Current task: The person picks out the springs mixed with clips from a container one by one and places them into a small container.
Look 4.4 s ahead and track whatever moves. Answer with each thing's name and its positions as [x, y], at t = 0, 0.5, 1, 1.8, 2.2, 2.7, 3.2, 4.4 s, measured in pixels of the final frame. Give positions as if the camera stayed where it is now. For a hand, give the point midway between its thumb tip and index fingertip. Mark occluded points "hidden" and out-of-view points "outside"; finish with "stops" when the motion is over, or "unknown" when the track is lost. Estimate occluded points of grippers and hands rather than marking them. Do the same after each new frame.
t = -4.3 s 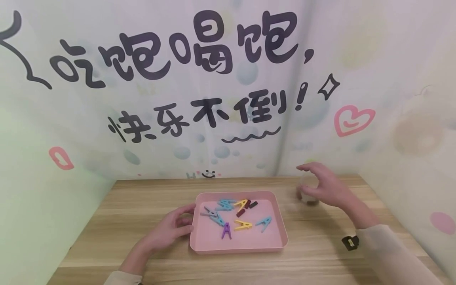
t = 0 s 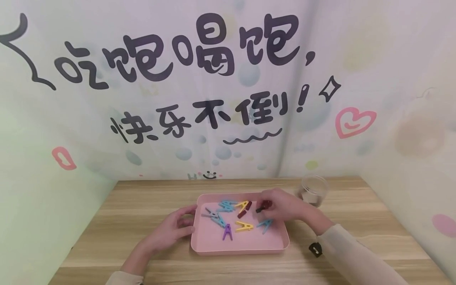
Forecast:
black spring: [260, 209] [267, 206] [279, 200] [296, 192] [304, 187] [312, 183] [315, 179] hidden
right hand: [258, 214] [265, 210] [277, 203] [296, 195] [303, 190] [311, 186] [314, 183] [305, 178]

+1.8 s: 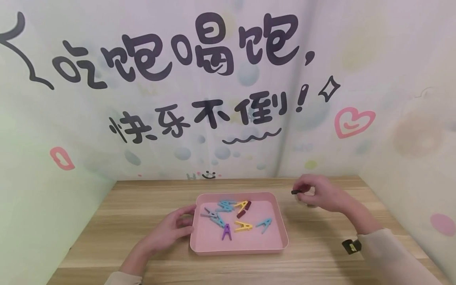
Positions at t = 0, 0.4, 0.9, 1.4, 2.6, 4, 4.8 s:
black spring: [296, 192] [304, 187] [311, 182] [314, 179] hidden hidden hidden
right hand: [295, 195] [302, 190] [310, 186] [314, 182] [304, 178] [256, 202] [247, 208]

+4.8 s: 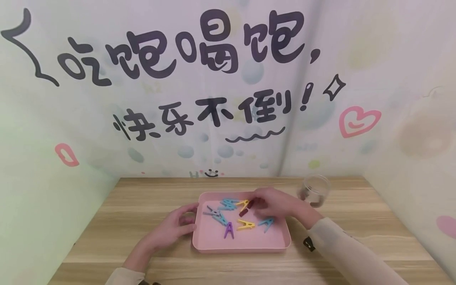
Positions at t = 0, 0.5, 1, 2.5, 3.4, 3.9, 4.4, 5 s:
dark red spring: [251, 203] [252, 206] [254, 207] [272, 203] [288, 196] [303, 187] [313, 182] [319, 179]
right hand: [250, 206] [252, 213] [249, 211] [271, 206] [287, 198] [302, 191] [311, 185] [318, 182]

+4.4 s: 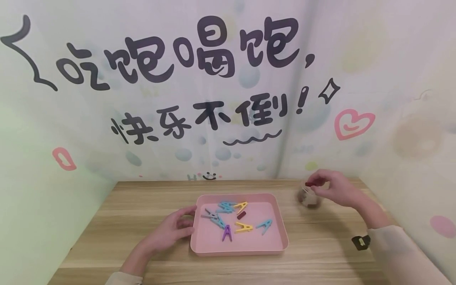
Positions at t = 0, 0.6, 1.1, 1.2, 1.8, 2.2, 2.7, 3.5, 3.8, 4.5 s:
right hand: [308, 187] [314, 184] [313, 179] [312, 179] [293, 184] [277, 190] [259, 201] [243, 210] [241, 215] [240, 218]

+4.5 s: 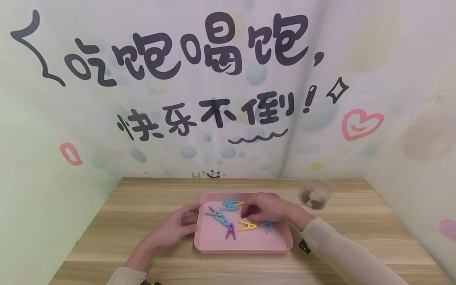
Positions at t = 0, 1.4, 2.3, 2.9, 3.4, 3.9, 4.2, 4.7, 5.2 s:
dark red spring: [245, 215] [253, 211] [271, 203] [286, 195] [305, 186] [317, 182] [321, 181] [321, 180] hidden
right hand: [244, 217] [251, 214] [271, 205] [286, 198] [305, 190] [315, 185] [319, 184] [320, 184] [317, 178]

